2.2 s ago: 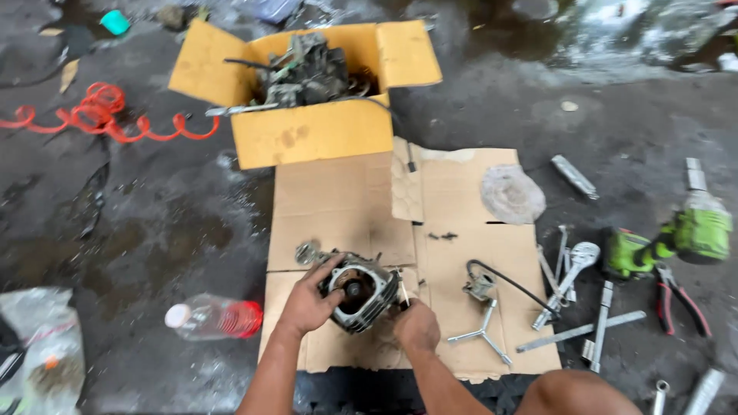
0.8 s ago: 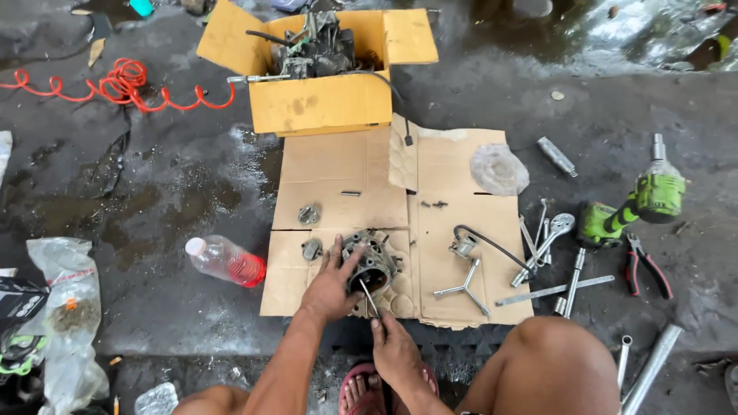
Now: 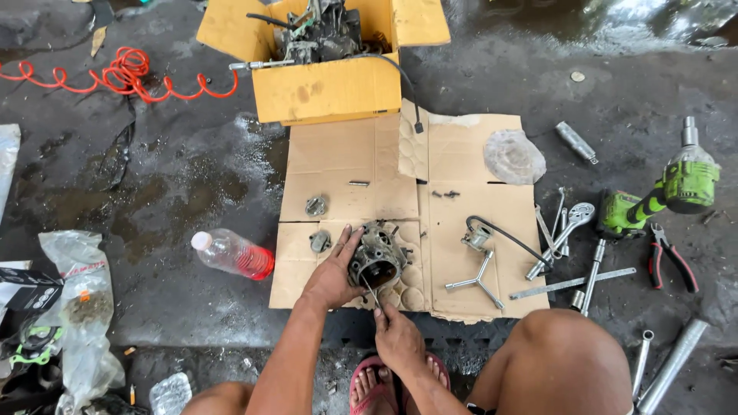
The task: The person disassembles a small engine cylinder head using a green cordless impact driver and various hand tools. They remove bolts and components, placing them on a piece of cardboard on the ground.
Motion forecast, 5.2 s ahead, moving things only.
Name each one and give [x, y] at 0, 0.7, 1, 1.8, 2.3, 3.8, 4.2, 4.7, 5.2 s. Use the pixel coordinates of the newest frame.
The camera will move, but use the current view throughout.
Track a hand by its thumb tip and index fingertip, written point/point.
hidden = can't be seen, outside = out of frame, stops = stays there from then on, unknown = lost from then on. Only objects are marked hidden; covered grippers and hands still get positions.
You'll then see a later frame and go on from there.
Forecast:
grey metal cylinder head: [376, 256] [376, 255] [377, 251] [378, 250] [377, 245] [370, 261] [363, 263] [352, 263] [365, 272]
black-handled screwdriver: [376, 300] [416, 284] [404, 228] [419, 210] [388, 187] [438, 262] [389, 271] [377, 265] [399, 249]
small metal rocker arm: hidden hidden hidden [414, 216] [373, 196] stops
left hand: [365, 292]/[361, 227] [364, 293]/[363, 230] [364, 292]/[365, 230] [363, 292]/[364, 233] [364, 290]/[365, 234] [317, 297]/[342, 257] [299, 310]/[294, 265] [300, 319]/[300, 266] [293, 310]/[297, 268]
right hand: [378, 308]/[379, 302] [405, 282]/[402, 283] [390, 237]/[394, 234] [408, 223]/[407, 221] [381, 197]/[385, 203] [416, 270]/[419, 270] [368, 259]/[372, 273] [357, 240]/[364, 263] [367, 255]/[389, 267]

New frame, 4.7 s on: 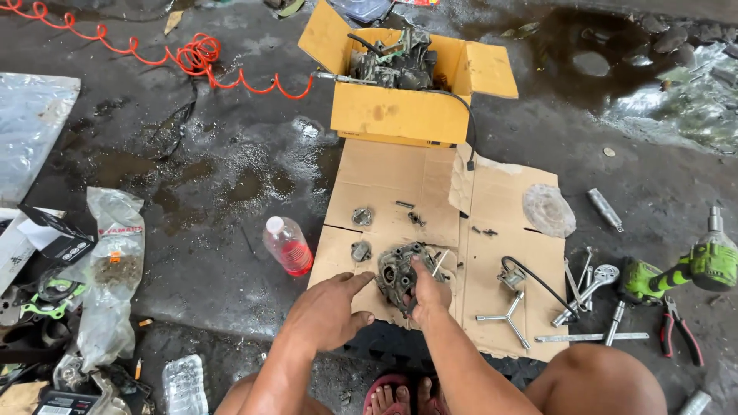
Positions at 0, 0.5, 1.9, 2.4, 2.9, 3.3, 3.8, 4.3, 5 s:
grey metal cylinder head: [406, 276] [410, 287] [431, 282] [434, 282] [433, 279] [433, 283] stops
black-handled screwdriver: [428, 282] [445, 272] [454, 302] [453, 304] [447, 300] [465, 308] [469, 307] [459, 308] [467, 308]
left hand: [370, 318]/[372, 268] [366, 307]/[369, 269] [407, 287]/[406, 264] [410, 288]/[409, 265] [409, 288]/[408, 266] [410, 288]/[409, 266] [408, 288]/[408, 267] stops
right hand: [413, 255]/[414, 279] [415, 272]/[431, 287] [452, 299]/[452, 310] [454, 302]/[452, 313] [448, 299]/[447, 308] [441, 297]/[438, 302] [443, 297]/[452, 312] [447, 302]/[448, 313] [444, 299]/[444, 311]

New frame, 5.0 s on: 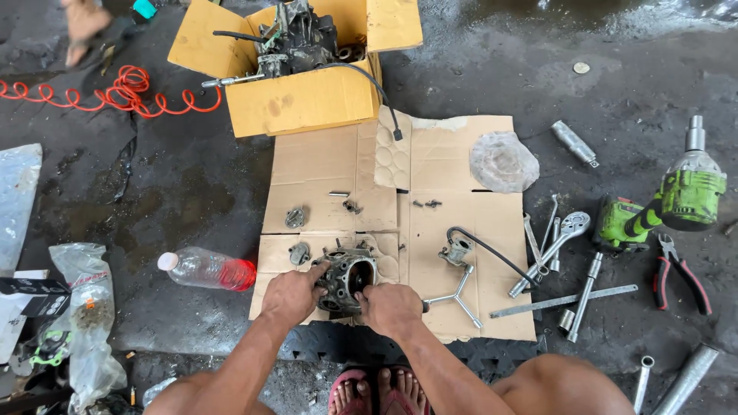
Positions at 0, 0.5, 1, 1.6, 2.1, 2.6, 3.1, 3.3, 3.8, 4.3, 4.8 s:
grey metal cylinder head: [347, 281] [347, 283] [345, 283] [343, 283] [345, 282] [337, 288] [335, 293] [332, 289] [324, 282] [328, 284] [319, 284]
black-handled screwdriver: [392, 301] [391, 303] [379, 300] [392, 314] [399, 312] [383, 312] [345, 323] [342, 317] [341, 309] [440, 280] hidden
left hand: [320, 294]/[325, 268] [322, 294]/[326, 268] [322, 293]/[326, 268] [320, 298]/[314, 271] [324, 297]/[321, 274] [337, 295]/[304, 272] [308, 287]/[296, 269] [304, 304]/[305, 288] [302, 305]/[297, 287] [307, 298]/[304, 293] [309, 296]/[305, 292]
right hand: [361, 298]/[370, 308] [362, 294]/[380, 310] [376, 300]/[389, 312] [360, 295]/[370, 301] [361, 295]/[371, 301] [355, 323]/[355, 317] [314, 321]/[316, 322] [311, 316]/[311, 317] [313, 311]/[311, 301] [419, 284]/[435, 276] [314, 289]/[315, 279]

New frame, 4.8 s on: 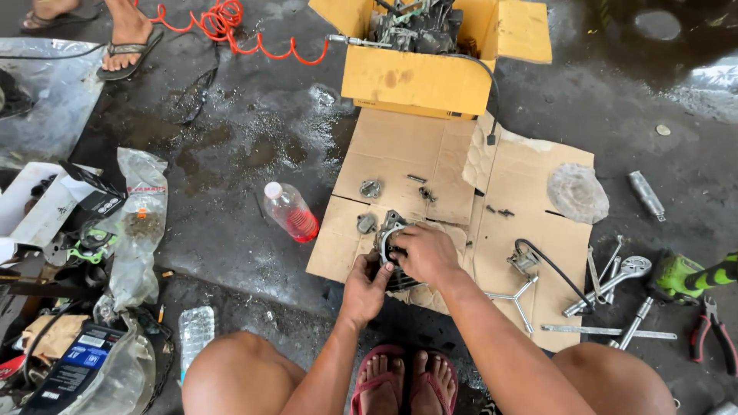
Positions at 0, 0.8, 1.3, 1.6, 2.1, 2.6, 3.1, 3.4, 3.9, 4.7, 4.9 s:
left hand: [394, 262]/[383, 258] [393, 262]/[383, 259] [392, 261]/[382, 257] [395, 265]/[384, 260] [395, 264]/[385, 261] [395, 265]/[383, 261] [391, 264]/[389, 260] [403, 258]/[398, 258] [389, 253]/[387, 254] stops
right hand: [396, 257]/[399, 248] [393, 255]/[394, 248] [397, 255]/[393, 250] [398, 257]/[393, 251] [396, 257]/[394, 256] [404, 252]/[404, 246] [412, 281]/[426, 240] stops

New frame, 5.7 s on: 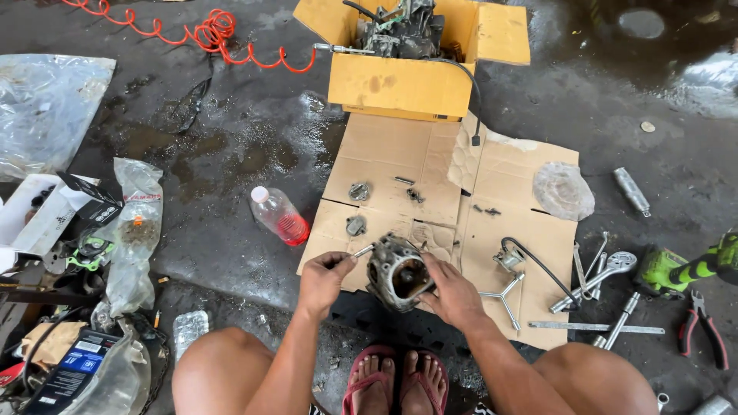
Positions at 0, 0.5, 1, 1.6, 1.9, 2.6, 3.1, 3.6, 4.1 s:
small metal rocker arm: hidden hidden hidden [382, 291] [364, 274] [410, 214] [404, 204] stops
short steel rocker shaft: [363, 250] [384, 257] [398, 261] [423, 242] [443, 233] [442, 236] [428, 224] [415, 194] hidden
left hand: [358, 259]/[354, 257] [376, 264]/[372, 268] [392, 265]/[389, 265] [386, 297]/[381, 296] [360, 275]/[356, 274] [400, 210]/[400, 215] [360, 249]/[360, 235] [335, 271]/[338, 248] [332, 282]/[338, 259]
right hand: [419, 296]/[423, 253] [432, 282]/[438, 259] [410, 260]/[407, 251] [435, 245]/[434, 240] [455, 237]/[456, 233] [452, 241]/[452, 235] [435, 228]/[436, 222] [420, 193]/[418, 192] [423, 206]/[410, 199]

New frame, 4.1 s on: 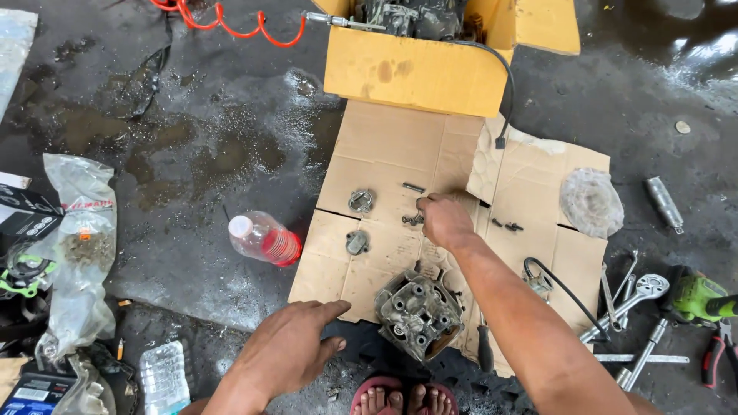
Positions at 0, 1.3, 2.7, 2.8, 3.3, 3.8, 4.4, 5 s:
small metal rocker arm: [424, 203] [424, 203] [424, 203] [424, 203] [424, 203] [426, 206] [428, 210] [423, 233]
small metal rocker arm: [412, 219] [412, 224] [408, 216] [407, 218] [399, 210] [396, 212] [403, 205] [403, 205]
short steel rocker shaft: [413, 187] [413, 187] [413, 187] [413, 187] [413, 187] [419, 181] [450, 202] [458, 249]
left hand: [341, 342]/[346, 306] [390, 239]/[394, 224] [408, 232]/[400, 212] [420, 234]/[401, 210] [412, 219]/[392, 201] [414, 223]/[390, 203] [401, 226]/[388, 206] [426, 242]/[426, 224]
right hand: [438, 223]/[421, 212] [426, 245]/[421, 234] [422, 194]/[419, 185] [415, 193]/[413, 184] [428, 196]/[427, 186] [423, 193]/[428, 184] [434, 222]/[438, 214] [470, 267]/[467, 249]

